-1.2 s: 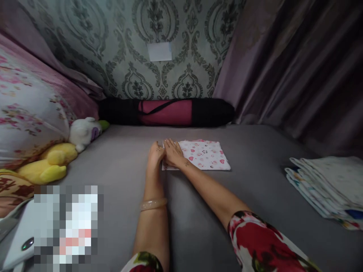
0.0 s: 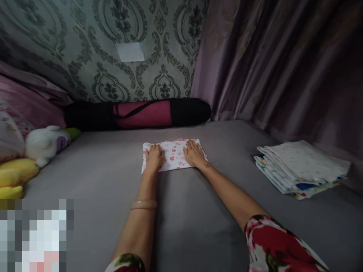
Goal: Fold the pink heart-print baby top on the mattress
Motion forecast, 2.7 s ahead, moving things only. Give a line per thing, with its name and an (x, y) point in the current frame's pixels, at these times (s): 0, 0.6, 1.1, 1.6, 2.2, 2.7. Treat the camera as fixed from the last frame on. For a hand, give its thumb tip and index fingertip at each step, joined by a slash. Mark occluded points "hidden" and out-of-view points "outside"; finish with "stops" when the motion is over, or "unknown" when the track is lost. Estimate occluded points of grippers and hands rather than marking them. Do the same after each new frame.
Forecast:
pink heart-print baby top: (174, 155) (174, 155) (177, 154) (176, 155) (186, 159) (192, 171)
left hand: (162, 151)/(161, 148) (162, 150)/(159, 146) (157, 148)/(158, 146) (157, 149)/(157, 147) (157, 143)/(154, 142) (153, 170)/(163, 166)
right hand: (184, 149)/(187, 142) (189, 146)/(191, 141) (193, 143)/(192, 140) (194, 142)/(192, 139) (209, 140)/(207, 136) (218, 162)/(211, 161)

